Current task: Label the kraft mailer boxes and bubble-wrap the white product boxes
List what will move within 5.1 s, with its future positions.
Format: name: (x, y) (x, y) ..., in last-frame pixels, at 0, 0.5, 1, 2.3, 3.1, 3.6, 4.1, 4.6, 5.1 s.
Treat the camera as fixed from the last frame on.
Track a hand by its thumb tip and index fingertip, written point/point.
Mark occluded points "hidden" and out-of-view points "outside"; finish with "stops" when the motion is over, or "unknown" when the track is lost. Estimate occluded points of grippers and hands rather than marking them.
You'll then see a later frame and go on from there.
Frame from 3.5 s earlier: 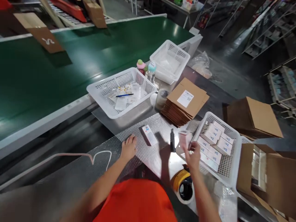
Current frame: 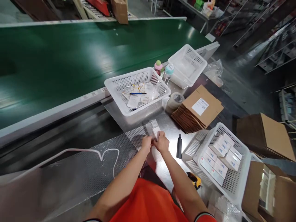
long white product box: (155, 129) (153, 139) (153, 139) (146, 139) (159, 134) (145, 141) (159, 133) (160, 136) (160, 136)
small white product box: (156, 134) (154, 142) (154, 141) (147, 141) (160, 136) hidden hidden hidden hidden
long bubble wrap sheet: (99, 168) (95, 171) (94, 169) (89, 173) (101, 165) (86, 176) (96, 166) stops
black utility knife: (179, 147) (179, 147) (179, 147) (179, 147) (179, 147) (179, 147) (179, 147) (184, 142) (145, 133)
left hand: (154, 138)/(155, 138) (152, 134)/(150, 136) (150, 133)/(151, 134) (142, 139)/(141, 140) (157, 138)/(156, 137) (134, 149)/(137, 148) (144, 151)/(149, 141) (141, 143)/(142, 133) (137, 141)/(140, 130)
right hand: (155, 139)/(159, 134) (152, 144)/(156, 136) (152, 142)/(156, 135) (144, 148)/(151, 138) (160, 139)/(165, 133) (140, 149)/(143, 143) (154, 138)/(158, 133) (183, 147)/(185, 144) (145, 139)/(146, 133)

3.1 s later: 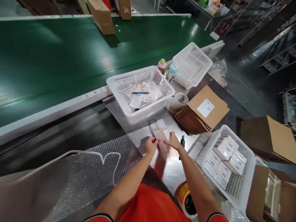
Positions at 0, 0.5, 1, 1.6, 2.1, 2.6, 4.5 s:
long white product box: (161, 136) (147, 143) (162, 135) (162, 138) (162, 138) (162, 138) (166, 133)
long bubble wrap sheet: (102, 168) (86, 178) (96, 168) stops
bubble wrap piece: hidden hidden hidden hidden hidden (158, 141) (165, 137)
black utility knife: (182, 146) (182, 146) (182, 146) (187, 145) (147, 135) (161, 176) (182, 156)
left hand: (159, 140)/(158, 139) (136, 151)/(139, 150) (146, 153)/(151, 143) (143, 145)/(144, 134) (139, 143)/(142, 131) (141, 144)/(142, 132) unknown
right hand: (163, 141)/(168, 135) (142, 151)/(145, 145) (157, 141)/(160, 135) (186, 150)/(188, 147) (147, 141)/(148, 134) (167, 183)/(164, 172) (167, 144)/(166, 137)

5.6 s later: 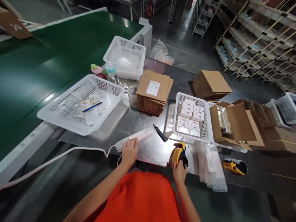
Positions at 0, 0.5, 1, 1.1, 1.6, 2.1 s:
yellow tape dispenser: (179, 157) (141, 144) (143, 148) (146, 160) (145, 153) (176, 158)
left hand: (135, 146)/(136, 138) (132, 150)/(136, 140) (134, 141)/(133, 137) (135, 142)/(133, 134) (141, 145)/(139, 135) (142, 139)/(138, 133)
right hand: (175, 161)/(175, 162) (143, 140)/(145, 148) (146, 151)/(146, 157) (148, 161)/(148, 167) (146, 147)/(146, 154) (170, 165)/(173, 165)

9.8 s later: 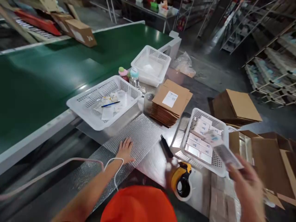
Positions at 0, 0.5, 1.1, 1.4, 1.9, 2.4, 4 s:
long bubble wrap sheet: (113, 157) (113, 157) (113, 157) (113, 157) (113, 157) (113, 157) (87, 173)
long white product box: (188, 148) (139, 137) (137, 138) (135, 138) (137, 137) (137, 137) (140, 135)
small white product box: hidden hidden hidden hidden (204, 138) (193, 132) (132, 138)
left hand: (133, 159)/(133, 142) (130, 160)/(131, 142) (129, 160)/(131, 143) (127, 161)/(130, 145) (122, 159)/(130, 145) (125, 153)/(130, 143) (132, 138)/(129, 142)

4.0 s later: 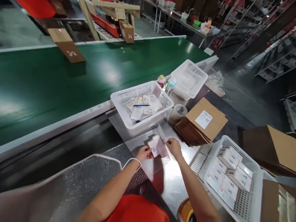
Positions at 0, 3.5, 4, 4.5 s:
long bubble wrap sheet: (109, 170) (91, 186) (99, 182) (90, 184)
long white product box: (160, 146) (151, 150) (159, 147) (149, 152)
small white product box: (154, 148) (151, 155) (161, 149) hidden
left hand: (154, 149)/(150, 150) (149, 151)/(147, 155) (150, 151)/(148, 153) (139, 161)/(141, 159)
right hand: (166, 143)/(165, 145) (151, 154)/(157, 146) (160, 151)/(167, 143) (143, 160)/(145, 148)

